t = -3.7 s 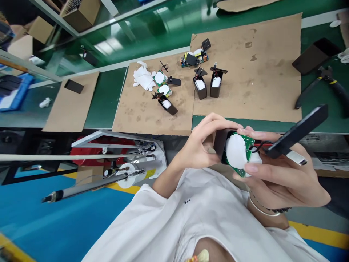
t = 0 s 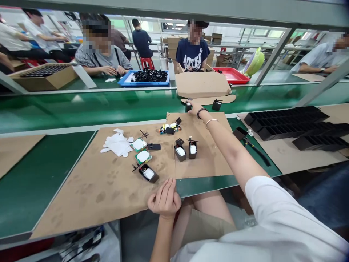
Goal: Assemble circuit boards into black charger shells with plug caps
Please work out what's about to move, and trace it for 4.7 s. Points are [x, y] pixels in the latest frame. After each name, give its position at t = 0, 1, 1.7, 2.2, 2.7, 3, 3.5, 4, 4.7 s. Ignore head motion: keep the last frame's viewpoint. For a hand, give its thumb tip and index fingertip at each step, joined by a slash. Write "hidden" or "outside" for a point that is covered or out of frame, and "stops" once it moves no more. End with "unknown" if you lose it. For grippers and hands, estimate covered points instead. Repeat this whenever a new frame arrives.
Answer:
black charger shell: [189, 107] [153, 121] stops
green circuit board with plug cap: [189, 104] [152, 118] stops
black charger shell: [240, 134] [240, 134] [240, 134] [240, 134] [240, 134] [217, 156] [216, 160] stops
green circuit board with plug cap: [176, 127] [176, 127] [174, 128] [189, 126] [232, 139] stops
left hand: [171, 192]/[177, 181] [172, 190]/[176, 180] [173, 192]/[178, 180] [172, 190]/[177, 183] [222, 162]/[212, 141] [221, 164]/[217, 149] [220, 168]/[216, 152] stops
right hand: [185, 105]/[187, 101] [196, 143]/[194, 134] [175, 134]/[175, 130] [183, 130]/[184, 128] [228, 141]/[227, 138] [229, 146]/[229, 141] [229, 141]/[230, 136] [227, 140]/[226, 135] [226, 145]/[223, 138]

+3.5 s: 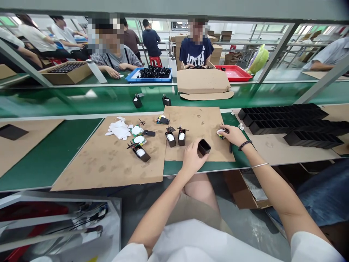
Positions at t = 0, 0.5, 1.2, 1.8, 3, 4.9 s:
black charger shell: [203, 148] [204, 148] [204, 148] [199, 146] [184, 167] [192, 170]
green circuit board with plug cap: [221, 132] [220, 131] [220, 132] [235, 127] [224, 173] hidden
left hand: [205, 154]/[202, 140] [205, 154]/[203, 139] [205, 154]/[203, 138] [204, 154]/[198, 141] [199, 179]/[178, 161] [198, 186]/[190, 171]
right hand: [218, 132]/[220, 128] [217, 131]/[216, 127] [215, 135]/[213, 129] [232, 122]/[236, 123] [232, 186]/[237, 175] unknown

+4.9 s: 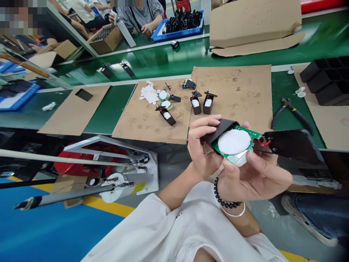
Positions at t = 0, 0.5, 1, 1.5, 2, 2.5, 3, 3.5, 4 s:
black charger shell: [219, 133] [220, 132] [219, 132] [218, 132] [217, 131] [215, 130] [231, 116] [230, 113] [231, 112]
green circuit board with plug cap: hidden [236, 141] [234, 141] [232, 141] [229, 140] [225, 137] [234, 113] [233, 110] [234, 109]
left hand: [226, 148]/[217, 133] [225, 150]/[218, 133] [224, 151]/[217, 134] [230, 157]/[217, 133] [223, 155]/[215, 134] [224, 148]/[213, 133] [236, 123]/[229, 114] [219, 133]/[220, 128] [220, 131]/[222, 125]

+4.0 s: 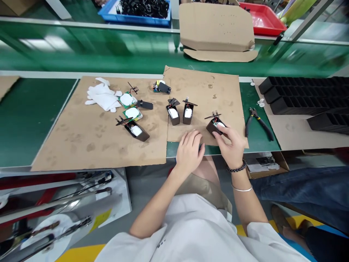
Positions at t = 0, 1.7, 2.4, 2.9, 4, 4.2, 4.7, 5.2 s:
black charger shell: [215, 127] [241, 126] [213, 63] [161, 63] stops
green circuit board with plug cap: [219, 125] [253, 117] [212, 57] [160, 59] stops
row of black charger shells: [333, 122] [333, 122] [333, 122] [333, 122] [309, 101] [302, 95] [225, 111] [225, 111]
black charger shell: hidden hidden hidden [341, 123] [341, 123] [328, 116] [300, 103] [271, 133]
right hand: [215, 134]/[215, 128] [257, 132]/[247, 130] [210, 54]/[213, 54] [253, 84]/[256, 71] unknown

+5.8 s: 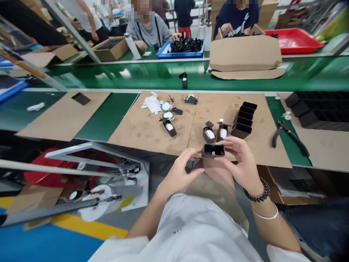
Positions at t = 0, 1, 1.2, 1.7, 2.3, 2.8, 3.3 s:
green circuit board with plug cap: [190, 99] [190, 99] [190, 99] [201, 103] [202, 105] [229, 86] [268, 132]
black charger shell: [213, 151] [194, 139] [198, 135] [202, 138] [202, 139] [194, 136] [210, 151]
left hand: [201, 166]/[202, 153] [196, 141]/[191, 129] [201, 141]/[193, 124] [199, 144]/[198, 126] [200, 145]/[199, 127] [199, 139]/[192, 128] [221, 165]/[211, 134]
right hand: [218, 156]/[224, 140] [220, 125]/[219, 120] [196, 104]/[196, 95] [199, 104]/[197, 101] [192, 104]/[196, 102] [235, 79]/[229, 82] [275, 139]/[280, 119]

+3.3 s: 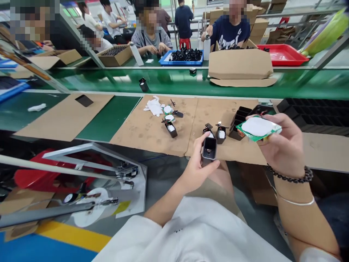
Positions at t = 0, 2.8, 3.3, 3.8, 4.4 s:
green circuit board with plug cap: [258, 129] hidden hidden [220, 153] [226, 153]
left hand: [220, 160]/[210, 133] [219, 161]/[219, 135] [220, 163]/[220, 137] [222, 163]/[222, 138] [227, 162]/[227, 137]

